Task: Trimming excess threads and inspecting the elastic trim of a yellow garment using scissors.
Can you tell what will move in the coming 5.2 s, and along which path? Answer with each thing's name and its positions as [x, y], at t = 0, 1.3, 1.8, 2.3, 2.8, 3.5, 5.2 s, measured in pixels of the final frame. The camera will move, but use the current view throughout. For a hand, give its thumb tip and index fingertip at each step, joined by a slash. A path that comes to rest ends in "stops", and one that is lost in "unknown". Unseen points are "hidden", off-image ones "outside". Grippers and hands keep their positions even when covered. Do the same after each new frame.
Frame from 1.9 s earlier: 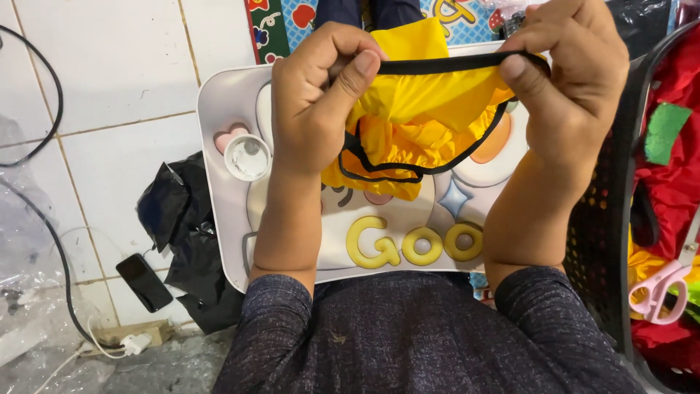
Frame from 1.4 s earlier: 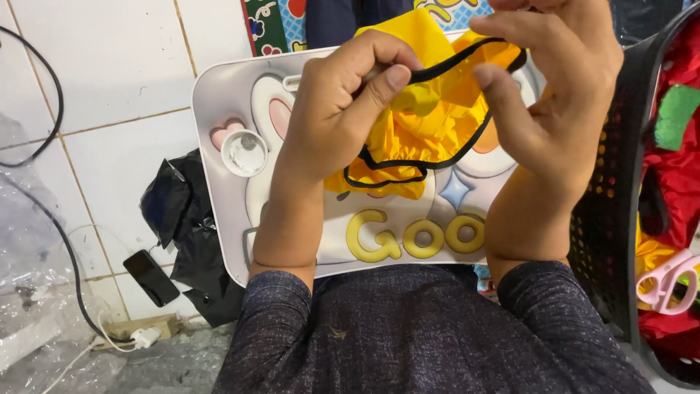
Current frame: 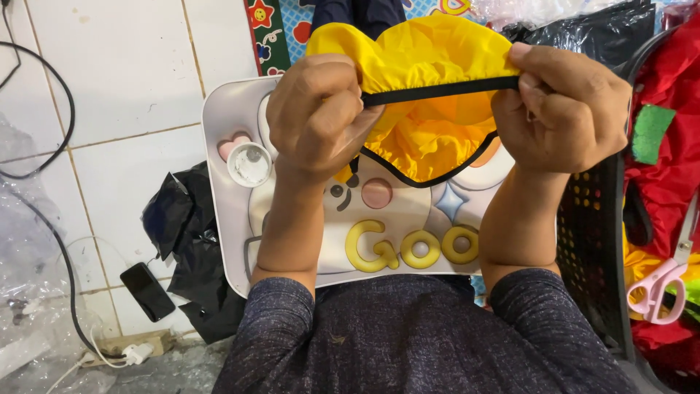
yellow garment with black elastic trim: [421, 107] [441, 107] [430, 115] [445, 120] [462, 123] [451, 148] [434, 160]
pink-handled scissors: [676, 263] [676, 263] [676, 263] [676, 263] [676, 263] [670, 258] outside
left hand: [390, 81]/[356, 106] [391, 97]/[404, 92] [379, 72]/[397, 77] [397, 107]/[406, 69] [421, 91]/[417, 71] [420, 100]/[404, 78] [416, 102]/[411, 99]
right hand: [515, 62]/[532, 106] [550, 24]/[562, 68] [476, 73]/[490, 58] [519, 46]/[514, 41] [495, 61]/[496, 54] [637, 283]/[651, 295] outside/[694, 300]

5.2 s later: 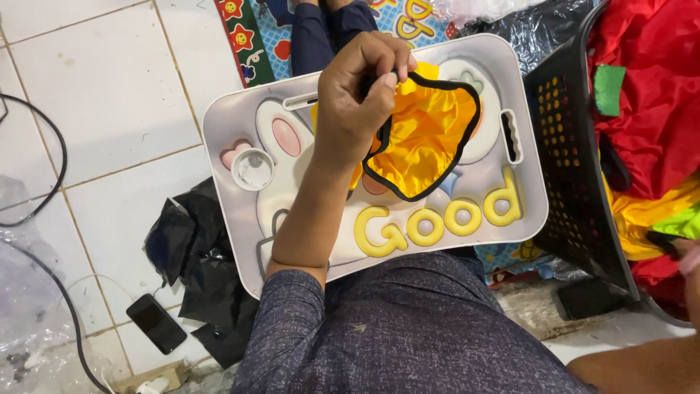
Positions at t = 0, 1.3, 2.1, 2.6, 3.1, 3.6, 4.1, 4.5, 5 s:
yellow garment with black elastic trim: [418, 131] [427, 144] [431, 146] [433, 144] [432, 146] stops
pink-handled scissors: [689, 260] [500, 146] [502, 151] [515, 154] [502, 153] [531, 150] [500, 154] [499, 155] [519, 155]
left hand: [393, 84]/[389, 80] [444, 108]/[436, 94] [445, 116]/[442, 103] [447, 112]/[441, 98] [445, 116]/[447, 102] [445, 117]/[442, 105] [443, 117]/[440, 105] [445, 117]/[445, 106] [450, 117]/[447, 108]
right hand: [692, 253]/[676, 245] [481, 195]/[514, 172] [494, 188]/[514, 184] [473, 208]/[515, 174] [479, 198]/[508, 178] [487, 197]/[514, 178] [469, 203]/[508, 186] [477, 186]/[509, 192] [477, 189]/[524, 179]

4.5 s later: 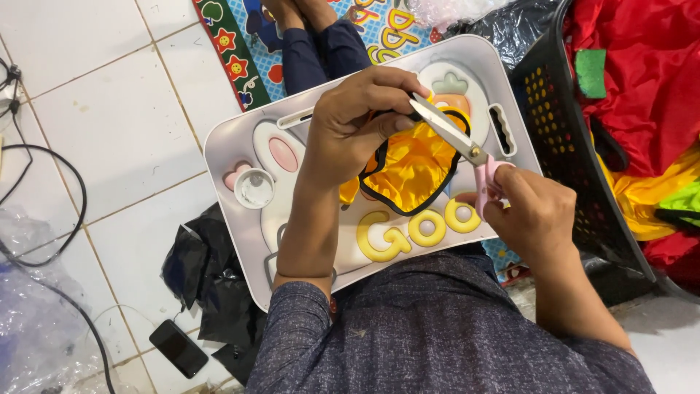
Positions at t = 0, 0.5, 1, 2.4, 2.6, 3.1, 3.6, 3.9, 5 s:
yellow garment with black elastic trim: [410, 156] [410, 156] [410, 157] [411, 156] [412, 156] [409, 160] [429, 147] [418, 149] [415, 151]
pink-handled scissors: [478, 155] [497, 153] [481, 157] [495, 156] [483, 157] [475, 162] [623, 114] [694, 177] [655, 180]
left hand: [415, 126]/[411, 116] [419, 125]/[413, 117] [418, 126]/[416, 116] [418, 124]/[413, 115] [418, 124]/[412, 116] [414, 128]/[411, 120] [414, 117]/[407, 111] [396, 122]/[394, 110] [392, 123]/[388, 109]
right hand: [466, 187]/[497, 189] [467, 189]/[510, 175] [479, 196]/[498, 182] [469, 204]/[503, 185] [464, 209]/[497, 188] [463, 207]/[486, 188] [540, 164]/[568, 142] [678, 193]/[682, 187] [643, 223]/[653, 220]

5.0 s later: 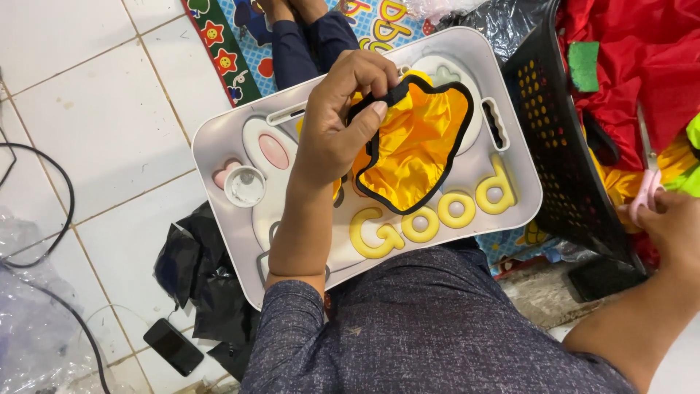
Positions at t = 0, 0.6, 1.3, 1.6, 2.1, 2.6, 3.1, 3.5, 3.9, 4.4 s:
yellow garment with black elastic trim: [409, 142] [406, 143] [431, 147] [434, 149] [441, 146] [453, 139] [434, 139] [433, 150] [432, 151] [445, 148]
left hand: [385, 113]/[380, 99] [386, 114]/[386, 103] [430, 128]/[438, 119] [443, 138]/[439, 111] [426, 119]/[437, 88] [444, 128]/[458, 100] [431, 117]/[437, 81] [443, 114]/[444, 83] [441, 108]/[436, 98] [466, 122]/[469, 69]
right hand: [637, 210]/[647, 207] [649, 184]/[663, 176] [459, 106]/[473, 123] [464, 105]/[473, 122] [468, 91]/[494, 110] [478, 84]/[506, 85] [445, 114]/[478, 83] [453, 123]/[495, 88] [446, 129]/[452, 111] [460, 117]/[465, 96]

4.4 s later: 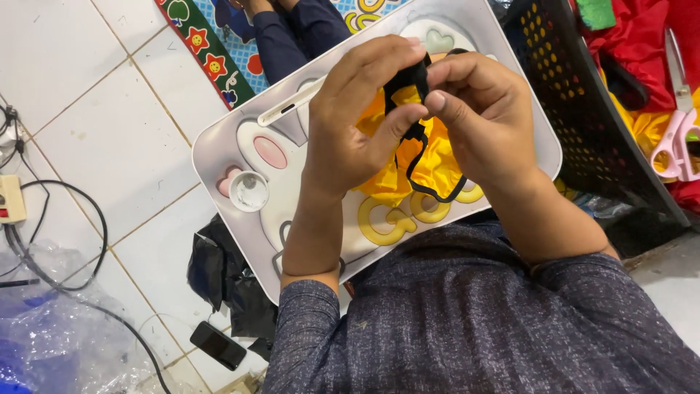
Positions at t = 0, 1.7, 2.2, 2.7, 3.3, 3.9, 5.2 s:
yellow garment with black elastic trim: [416, 142] [411, 141] [396, 140] [392, 145] [386, 149] [386, 151] [392, 133]
pink-handled scissors: [684, 107] [688, 109] outside outside [466, 130] [455, 127] hidden
left hand: [432, 112]/[421, 56] [393, 101]/[390, 79] [368, 94]/[351, 77] [367, 94]/[352, 76] [366, 97]/[355, 78] [368, 94]/[361, 76] [376, 108]/[354, 96]
right hand: [430, 105]/[431, 81] [679, 160]/[689, 146] unknown

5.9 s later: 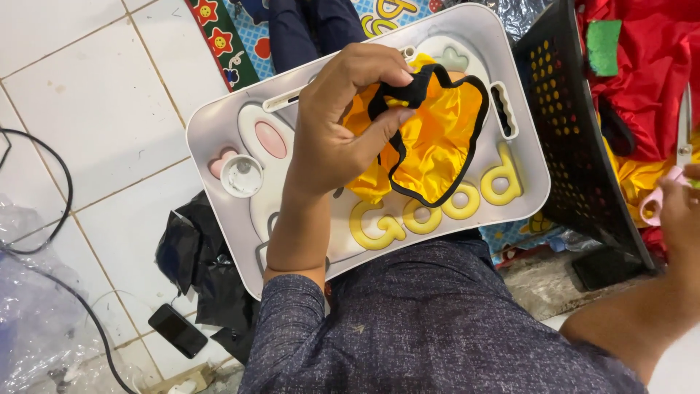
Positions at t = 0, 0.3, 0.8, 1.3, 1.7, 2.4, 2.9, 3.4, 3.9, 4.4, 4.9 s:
yellow garment with black elastic trim: [424, 134] [431, 129] [407, 110] [404, 97] [403, 94] [388, 95] [392, 98] [390, 103] stops
pink-handled scissors: [680, 162] [655, 172] stops
left hand: [411, 111]/[402, 83] [406, 115]/[411, 88] [377, 74]/[371, 48] [413, 106]/[406, 83] [389, 84]/[392, 53] [365, 67]/[367, 51] [379, 71]/[378, 58] [372, 65]/[372, 59] [367, 58]/[374, 63] [357, 56]/[368, 60] [364, 53]/[367, 64]
right hand: [665, 180]/[680, 170] [498, 103]/[516, 76] [411, 68]/[430, 50] [429, 62]/[431, 40] [421, 70]/[434, 56] [404, 79]/[422, 63] [383, 84]/[406, 55] [412, 64]/[401, 62] [406, 59]/[405, 61] [401, 64]/[396, 68] [389, 80]/[380, 57]

